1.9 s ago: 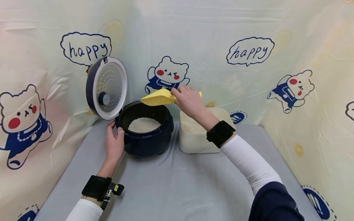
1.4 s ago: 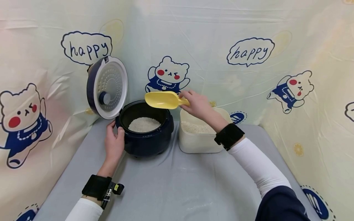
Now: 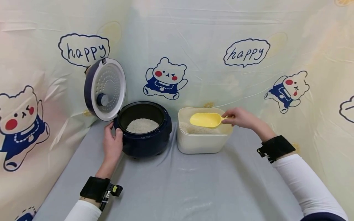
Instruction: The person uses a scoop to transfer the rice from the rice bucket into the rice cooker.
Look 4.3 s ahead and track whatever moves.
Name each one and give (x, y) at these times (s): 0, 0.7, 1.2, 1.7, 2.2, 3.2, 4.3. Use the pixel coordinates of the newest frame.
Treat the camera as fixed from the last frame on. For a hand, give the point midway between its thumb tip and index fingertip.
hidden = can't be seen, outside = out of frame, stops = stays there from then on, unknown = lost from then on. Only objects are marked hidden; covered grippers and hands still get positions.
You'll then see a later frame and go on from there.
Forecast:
yellow plastic scoop: (210, 120) (218, 126) (220, 128) (216, 130) (211, 131) (206, 131) (204, 132)
right hand: (217, 121) (220, 122) (220, 127) (217, 131) (211, 131) (206, 133) (204, 133)

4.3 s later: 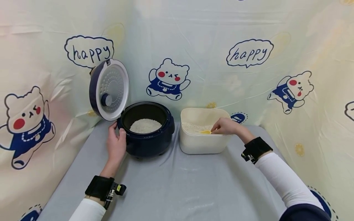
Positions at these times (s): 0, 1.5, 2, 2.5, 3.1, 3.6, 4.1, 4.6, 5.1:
yellow plastic scoop: (207, 132) (208, 123) (209, 119) (206, 116) (184, 109) (170, 107) (165, 107) (161, 106) (161, 104)
right hand: (207, 133) (215, 124) (216, 122) (213, 118) (192, 109) (177, 106) (171, 105) (165, 105) (165, 103)

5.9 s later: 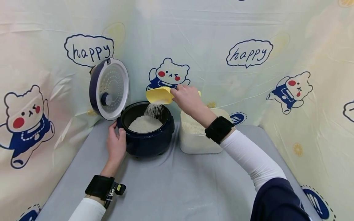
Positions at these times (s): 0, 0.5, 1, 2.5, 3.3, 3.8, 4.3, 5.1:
yellow plastic scoop: (163, 96) (163, 96) (168, 100) (217, 125) (216, 126) (217, 128) (213, 128) (210, 128)
right hand: (167, 97) (168, 97) (176, 103) (221, 124) (217, 125) (219, 126) (213, 128) (209, 130)

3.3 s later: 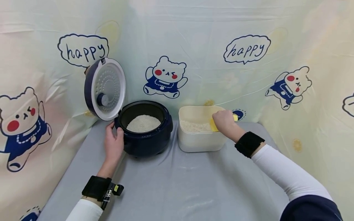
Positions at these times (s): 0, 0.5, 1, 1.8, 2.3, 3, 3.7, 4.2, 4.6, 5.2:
yellow plastic scoop: (214, 124) (216, 126) (212, 126) (208, 127) (205, 127) (202, 127) (200, 126) (202, 123) (204, 121) (204, 118)
right hand: (216, 123) (217, 124) (211, 126) (208, 128) (204, 128) (201, 127) (205, 125) (209, 123) (211, 121) (211, 119)

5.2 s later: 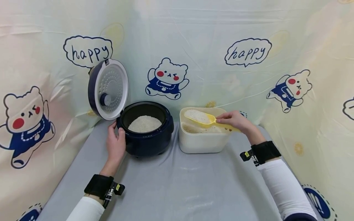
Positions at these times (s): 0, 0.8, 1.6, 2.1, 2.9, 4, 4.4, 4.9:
yellow plastic scoop: (205, 119) (187, 110) (161, 109) (159, 107) (159, 103) (158, 102) (160, 103) (163, 106)
right hand: (212, 121) (194, 111) (167, 108) (165, 105) (164, 103) (162, 102) (165, 104) (171, 109)

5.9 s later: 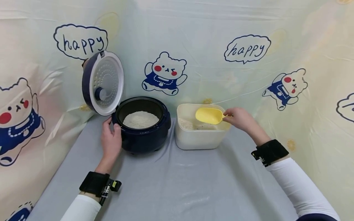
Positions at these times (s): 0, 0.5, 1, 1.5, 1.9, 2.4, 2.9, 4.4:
yellow plastic scoop: (213, 116) (214, 123) (211, 125) (207, 125) (204, 125) (201, 125) (200, 126) (197, 124)
right hand: (218, 118) (218, 123) (213, 126) (208, 127) (204, 127) (201, 127) (201, 128) (200, 124)

